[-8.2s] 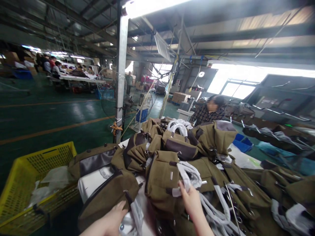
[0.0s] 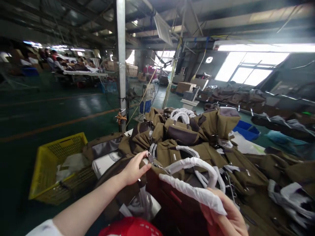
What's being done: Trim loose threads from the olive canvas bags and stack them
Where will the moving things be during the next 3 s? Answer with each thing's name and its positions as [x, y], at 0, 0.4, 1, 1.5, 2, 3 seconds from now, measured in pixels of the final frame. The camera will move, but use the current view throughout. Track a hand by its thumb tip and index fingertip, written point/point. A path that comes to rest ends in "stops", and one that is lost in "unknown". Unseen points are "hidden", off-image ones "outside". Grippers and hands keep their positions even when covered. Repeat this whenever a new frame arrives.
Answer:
olive canvas bag with white-wrapped handles: [170, 197] [174, 207] [156, 204] [160, 209] [163, 212] [158, 210]
left hand: [151, 166]/[147, 152] [158, 198]/[152, 203] [155, 170]/[153, 186] [161, 180]/[157, 194] [163, 183]/[160, 200] [159, 180]/[157, 198]
right hand: [215, 207]/[206, 196] [206, 229]/[194, 218] [163, 205]/[162, 193] [162, 211]/[158, 211] [162, 214]/[164, 207] [188, 193]/[184, 193]

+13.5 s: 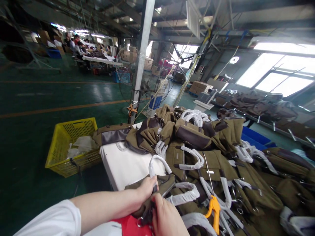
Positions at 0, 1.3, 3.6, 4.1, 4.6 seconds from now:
olive canvas bag with white-wrapped handles: [150, 197] [149, 201] [120, 151] [124, 158] [124, 161]
olive canvas bag with white-wrapped handles: [180, 161] [180, 161] [180, 161] [180, 161] [175, 166]
left hand: [157, 173]/[157, 187] [159, 192]/[155, 185] [122, 171]/[130, 158] [129, 177]/[132, 172] [126, 172]/[128, 172]
right hand: [156, 214]/[150, 203] [164, 199]/[161, 201] unknown

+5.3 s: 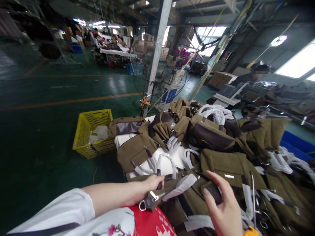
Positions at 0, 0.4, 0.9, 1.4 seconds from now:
olive canvas bag with white-wrapped handles: [167, 190] [163, 190] [162, 192] [160, 194]
right hand: [205, 187]/[205, 174] [156, 195]/[155, 196] [179, 182]/[176, 184] [172, 197]/[170, 195]

